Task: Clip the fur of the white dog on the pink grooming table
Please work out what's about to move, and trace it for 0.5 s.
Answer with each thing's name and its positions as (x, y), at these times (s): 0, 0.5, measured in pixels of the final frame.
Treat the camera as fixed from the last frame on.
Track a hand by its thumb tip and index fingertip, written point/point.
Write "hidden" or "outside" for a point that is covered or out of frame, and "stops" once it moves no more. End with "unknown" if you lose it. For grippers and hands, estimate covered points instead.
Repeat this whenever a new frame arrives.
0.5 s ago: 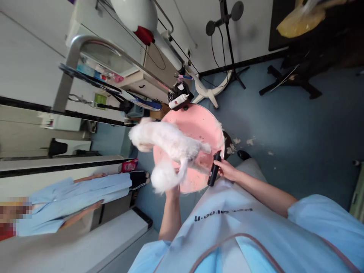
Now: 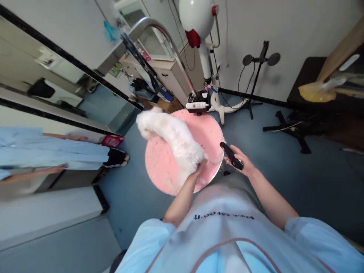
black and white electric clipper: (231, 155) (215, 140)
right hand: (233, 153)/(231, 151) (207, 151)/(208, 145)

